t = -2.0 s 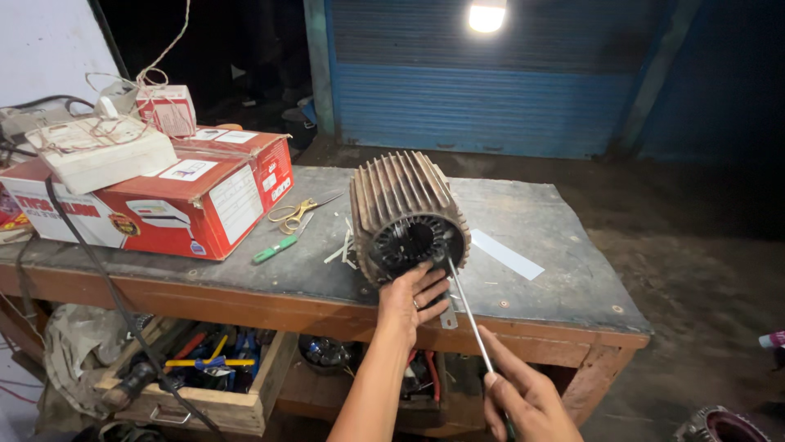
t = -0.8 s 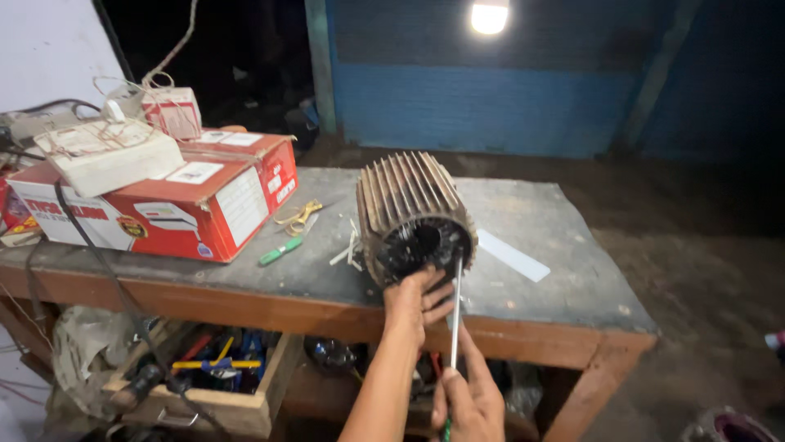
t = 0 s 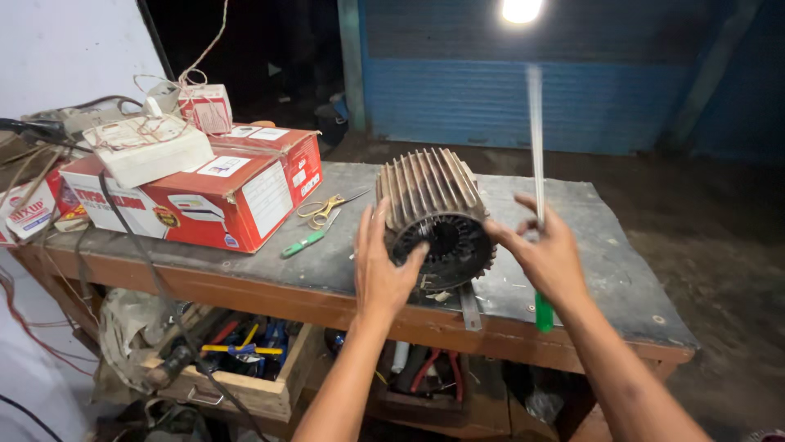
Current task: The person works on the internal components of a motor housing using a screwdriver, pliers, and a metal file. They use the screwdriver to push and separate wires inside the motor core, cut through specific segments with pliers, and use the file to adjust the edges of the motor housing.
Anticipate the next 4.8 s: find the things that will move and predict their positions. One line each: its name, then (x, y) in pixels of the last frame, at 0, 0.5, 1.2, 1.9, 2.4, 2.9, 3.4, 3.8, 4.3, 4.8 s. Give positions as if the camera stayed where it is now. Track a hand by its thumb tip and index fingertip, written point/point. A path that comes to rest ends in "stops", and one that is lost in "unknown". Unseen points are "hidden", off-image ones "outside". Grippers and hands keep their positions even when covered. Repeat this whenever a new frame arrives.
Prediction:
finned metal motor housing: (434, 219) (419, 216) (441, 239) (396, 211) (407, 224) (454, 223) (453, 230) (437, 242) (460, 223) (463, 222)
long green-handled screwdriver: (540, 209) (446, 207) (472, 218) (417, 190) (434, 217) (502, 254) (507, 255) (491, 246) (545, 293) (576, 356)
left hand: (416, 245)/(381, 198) (390, 231)/(389, 179) (388, 251)/(394, 187) (357, 205)/(373, 164) (353, 223)/(382, 175) (434, 233)/(465, 186) (416, 239)/(437, 183) (412, 265)/(415, 204) (463, 236)/(486, 186) (459, 233)/(483, 183)
right hand: (490, 227)/(513, 196) (411, 220)/(441, 215) (459, 247)/(493, 236) (393, 213)/(438, 208) (418, 253)/(465, 230) (469, 276)/(490, 251) (477, 288)/(488, 252) (481, 291)/(476, 259) (507, 279)/(517, 263) (578, 372)/(555, 367)

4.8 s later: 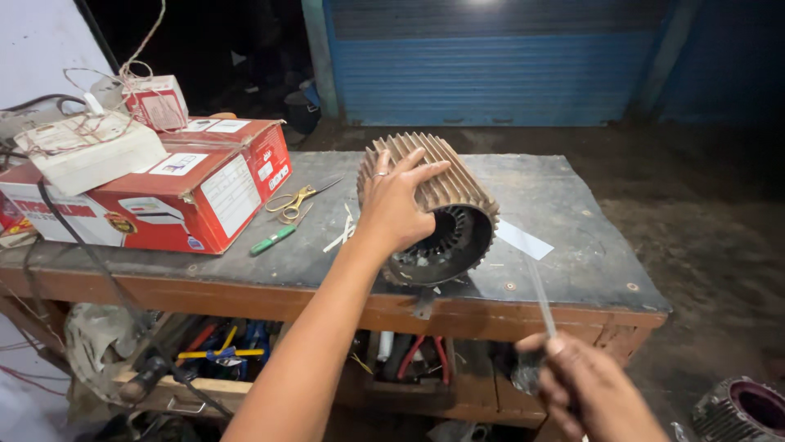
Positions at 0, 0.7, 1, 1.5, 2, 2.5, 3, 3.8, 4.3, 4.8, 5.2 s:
long green-handled screwdriver: (551, 331) (478, 369) (476, 372) (449, 375) (435, 372) (424, 378) (409, 371) (408, 369) (406, 367) (392, 371) (406, 363)
left hand: (427, 219)/(447, 165) (427, 227)/(442, 168) (420, 231)/(437, 175) (416, 230)/(435, 175) stops
right hand: (553, 347)/(532, 344) (449, 319)/(438, 281) (449, 320)/(439, 277) (438, 322)/(438, 278) (424, 307)/(426, 271) (420, 305)/(422, 270) (415, 299)/(425, 268) (415, 300)/(427, 269) (416, 298)/(426, 268) (409, 298)/(422, 272) (416, 290)/(418, 273)

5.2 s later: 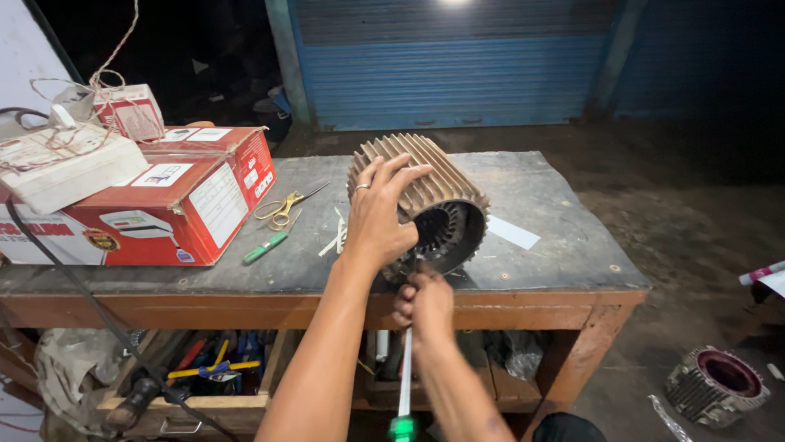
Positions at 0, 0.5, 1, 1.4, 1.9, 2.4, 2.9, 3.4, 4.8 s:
long green-handled screwdriver: (407, 354) (448, 363) (454, 362) (443, 362) (440, 355) (451, 371) (458, 357) (441, 364) (409, 356)
left hand: (409, 222)/(426, 170) (408, 221)/(425, 170) (407, 223)/(429, 172) (415, 222)/(427, 172) (405, 224)/(428, 173) (393, 302)/(389, 303) (449, 333)/(465, 350) (420, 341)/(453, 354) (415, 326)/(414, 366)
right hand: (412, 282)/(412, 265) (424, 286)/(418, 264) (420, 273)/(430, 278) (419, 277)/(428, 260) (419, 269)/(411, 274) (414, 279)/(431, 252) (416, 275)/(410, 293) (417, 296)/(436, 302) (398, 422)/(406, 363)

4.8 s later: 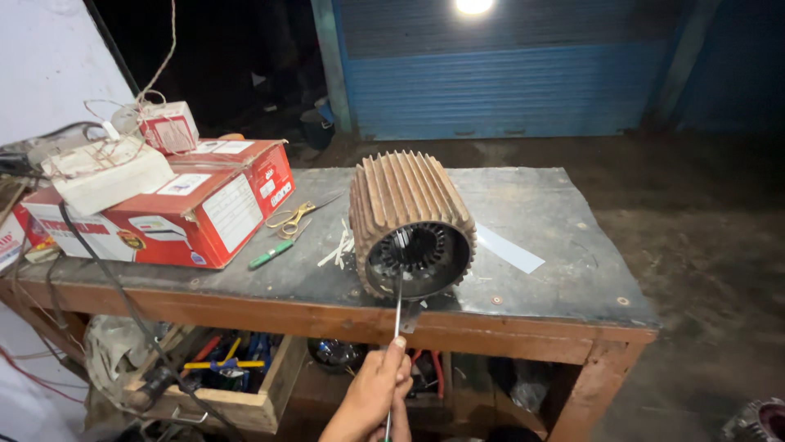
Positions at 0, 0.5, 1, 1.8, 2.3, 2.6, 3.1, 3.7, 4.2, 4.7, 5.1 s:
long green-handled screwdriver: (394, 368) (412, 373) (419, 367) (479, 373) (523, 375) (537, 352) (461, 367) (443, 356) (468, 357) (449, 349) (412, 336)
left hand: (399, 339)/(394, 379) (402, 313)/(408, 351) (382, 258)/(362, 204) (372, 248)/(382, 179) (375, 251)/(383, 178) (375, 248)/(381, 177) (379, 249)/(381, 177) (378, 250)/(379, 176) (379, 250)/(380, 177) (383, 248)/(379, 176) (383, 240)/(381, 175)
right hand: (378, 434)/(394, 375) (411, 429)/(418, 362) (429, 411)/(432, 358) (510, 426)/(479, 367) (548, 378)/(505, 349) (566, 363)/(533, 344) (465, 388)/(452, 348) (463, 417)/(456, 355) (507, 424)/(479, 359) (459, 397)/(459, 352) (405, 422)/(426, 414)

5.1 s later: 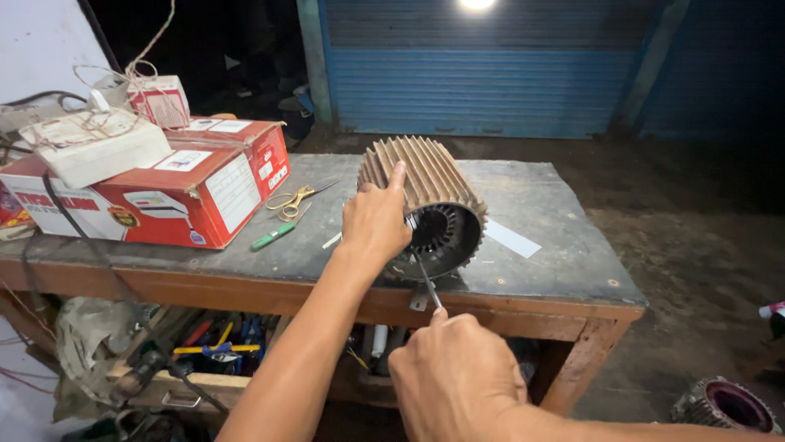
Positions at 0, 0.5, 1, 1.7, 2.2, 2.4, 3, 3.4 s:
long green-handled screwdriver: (439, 307) (429, 287) (430, 299) (417, 364) (434, 354) (414, 350) (426, 335) (423, 344)
left hand: (397, 223)/(397, 159) (393, 226)/(398, 161) (385, 233)/(398, 164) (390, 229)/(406, 163) (389, 230)/(405, 163) (388, 232)/(404, 165) (387, 234)/(403, 169) (375, 238)/(381, 172)
right hand: (437, 384)/(455, 378) (444, 321)/(441, 283) (430, 318)/(431, 286) (418, 408)/(415, 380) (459, 420)/(438, 373) (435, 414)/(424, 387) (432, 342)/(419, 323) (423, 366)/(418, 335)

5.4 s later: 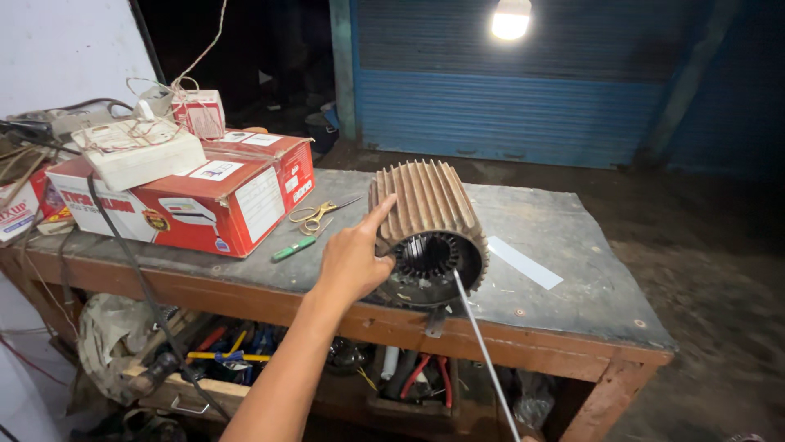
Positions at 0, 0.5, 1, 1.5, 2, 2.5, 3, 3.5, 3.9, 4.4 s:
finned metal motor housing: (427, 231) (427, 233) (427, 226) (407, 233) (408, 227) (400, 212) (381, 231) (387, 234) (394, 229) (381, 230)
long green-handled screwdriver: (489, 366) (534, 176) (464, 142) (480, 161) (480, 186) (467, 173) (406, 255) (448, 177) (443, 183) (438, 204)
left hand: (383, 258)/(392, 190) (385, 195)/(385, 179) (405, 189)/(407, 182) (354, 186)/(347, 175) (427, 222)/(377, 229) (365, 177)/(341, 195) (324, 178)/(325, 188) (420, 202)/(397, 185) (413, 228)/(412, 190) (353, 224)/(380, 192)
right hand: (510, 406)/(499, 404) (523, 201)/(516, 199) (459, 158)/(455, 163) (475, 176)/(468, 175) (477, 191)/(462, 190) (460, 172)/(453, 183) (407, 250)/(397, 256) (443, 166)/(433, 177) (434, 174)/(430, 188) (434, 191)/(434, 199)

